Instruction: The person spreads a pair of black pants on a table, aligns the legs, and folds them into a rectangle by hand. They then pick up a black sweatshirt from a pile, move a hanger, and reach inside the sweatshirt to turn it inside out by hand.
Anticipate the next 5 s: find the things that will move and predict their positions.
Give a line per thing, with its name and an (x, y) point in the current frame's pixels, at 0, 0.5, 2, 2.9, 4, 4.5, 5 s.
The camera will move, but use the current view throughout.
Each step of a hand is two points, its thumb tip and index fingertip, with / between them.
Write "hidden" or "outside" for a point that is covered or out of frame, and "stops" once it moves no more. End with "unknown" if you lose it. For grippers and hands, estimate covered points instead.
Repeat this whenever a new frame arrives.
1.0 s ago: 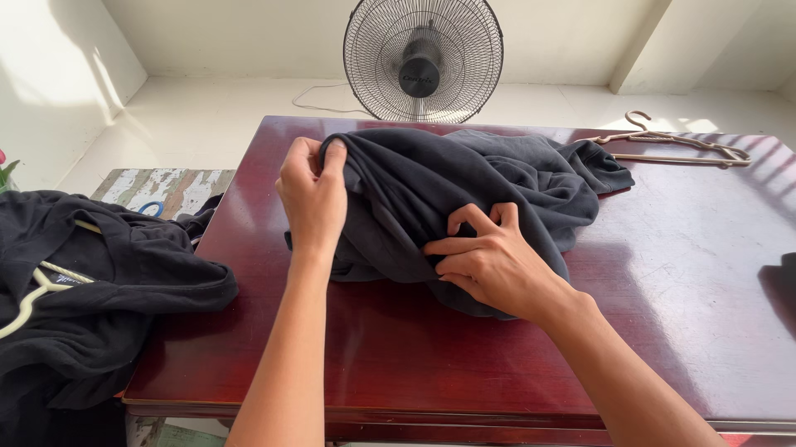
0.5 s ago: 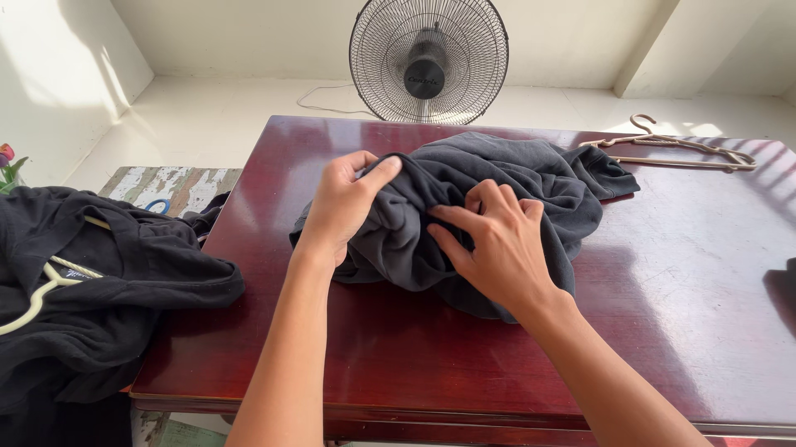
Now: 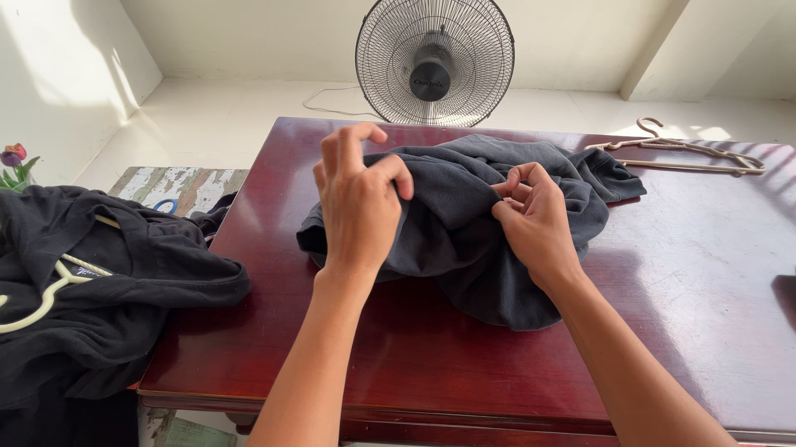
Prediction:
black sweatshirt: (468, 221) (465, 220) (452, 227) stops
left hand: (384, 175)/(392, 184) (425, 225)/(438, 184) (429, 223)/(424, 203) (415, 228)/(429, 186) (451, 196)/(445, 189) (420, 193)/(440, 202) (433, 219)/(458, 189)
right hand: (499, 203)/(506, 189) (516, 173)/(532, 176) (472, 255)/(464, 261) (454, 241)/(469, 207) (470, 215)/(479, 195) (501, 211)/(479, 198) (474, 225)/(478, 213)

